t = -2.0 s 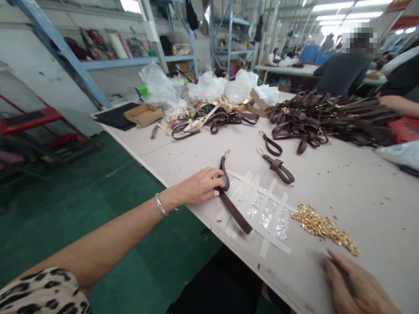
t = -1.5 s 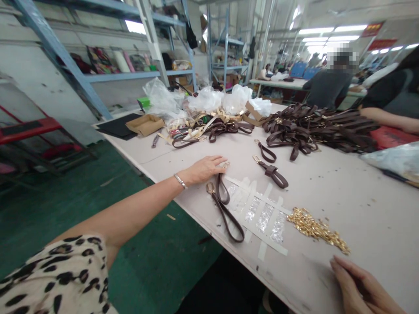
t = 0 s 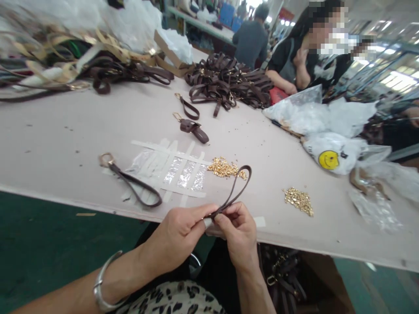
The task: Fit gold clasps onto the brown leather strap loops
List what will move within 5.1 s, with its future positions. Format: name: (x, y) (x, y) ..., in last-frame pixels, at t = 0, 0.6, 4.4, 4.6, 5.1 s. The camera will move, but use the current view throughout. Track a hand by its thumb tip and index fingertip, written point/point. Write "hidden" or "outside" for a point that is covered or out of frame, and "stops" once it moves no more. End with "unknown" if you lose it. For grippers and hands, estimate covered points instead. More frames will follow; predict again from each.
brown leather strap loop with gold clasp: (134, 186) (134, 186) (139, 190) (144, 171) (194, 168)
left hand: (206, 221)/(224, 210) (220, 201)/(221, 199) (100, 171)/(120, 171) (99, 171)/(114, 170) (178, 192)/(182, 188)
right hand: (219, 213)/(226, 216) (283, 194)/(282, 189) (249, 224)/(248, 215) (232, 200)/(231, 192) (246, 185)/(245, 178)

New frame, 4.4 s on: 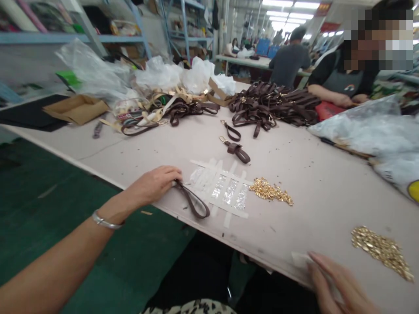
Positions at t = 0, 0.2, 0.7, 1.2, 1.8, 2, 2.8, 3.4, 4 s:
brown leather strap loop with gold clasp: (193, 200) (199, 183) (239, 185) (257, 192) (293, 217) (294, 226) (294, 232) (294, 230) (286, 218)
left hand: (173, 181)/(183, 182) (174, 182)/(181, 181) (229, 208)/(230, 204) (245, 219)/(248, 210) (264, 236)/(267, 225) (272, 244)/(269, 230) (263, 254)/(276, 248) (265, 237)/(268, 237) (274, 245)/(271, 237)
right hand: (301, 260)/(299, 248) (278, 226)/(276, 216) (293, 210)/(291, 202) (285, 217)/(286, 217) (269, 245)/(269, 238) (275, 254)/(276, 247) (271, 248)/(281, 254) (360, 247)/(352, 240) (344, 246)/(343, 239)

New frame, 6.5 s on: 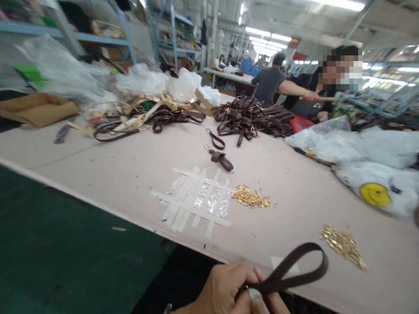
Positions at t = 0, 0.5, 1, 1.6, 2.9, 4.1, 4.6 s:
brown leather strap loop with gold clasp: (224, 162) (224, 162) (224, 161) (221, 168) (242, 203) (254, 215) (260, 216)
brown leather strap loop with gold clasp: (217, 156) (217, 156) (217, 155) (213, 158) (186, 184) stops
left hand: (251, 295)/(261, 298) (241, 225)/(247, 216) (211, 161)/(216, 149) (215, 168)/(221, 169) (230, 210)/(238, 214) (243, 245)/(249, 239) (241, 250)/(257, 239)

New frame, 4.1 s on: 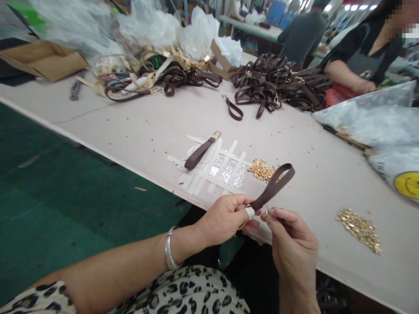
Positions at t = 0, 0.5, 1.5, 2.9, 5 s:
brown leather strap loop with gold clasp: (272, 188) (280, 190) (287, 191) (286, 197) hidden
left hand: (261, 214)/(267, 210) (257, 218)/(274, 211) (262, 205)/(263, 201) (261, 216)/(270, 217) (206, 138)/(217, 142)
right hand: (268, 219)/(274, 214) (263, 218)/(266, 215) (342, 221)/(337, 213) (270, 220)/(273, 219) (336, 261)/(342, 251)

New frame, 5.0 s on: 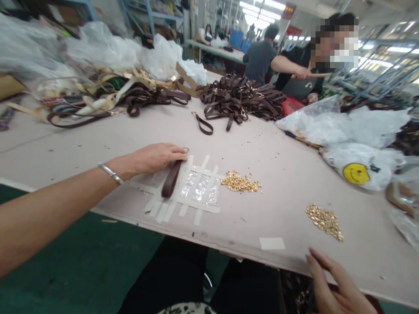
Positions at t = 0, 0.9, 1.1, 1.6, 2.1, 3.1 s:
brown leather strap loop with gold clasp: (173, 175) (206, 180) (225, 194) (237, 200) (250, 208) (233, 201)
left hand: (175, 158)/(188, 160) (202, 204)/(208, 194) (223, 219)/(231, 208) (222, 230)/(235, 218) (225, 239)/(237, 226) (230, 227)/(225, 215)
right hand: (309, 263)/(314, 250) (247, 210)/(248, 213) (232, 221)/(232, 218) (229, 227)/(227, 226) (236, 233)/(246, 232) (328, 200)/(325, 198)

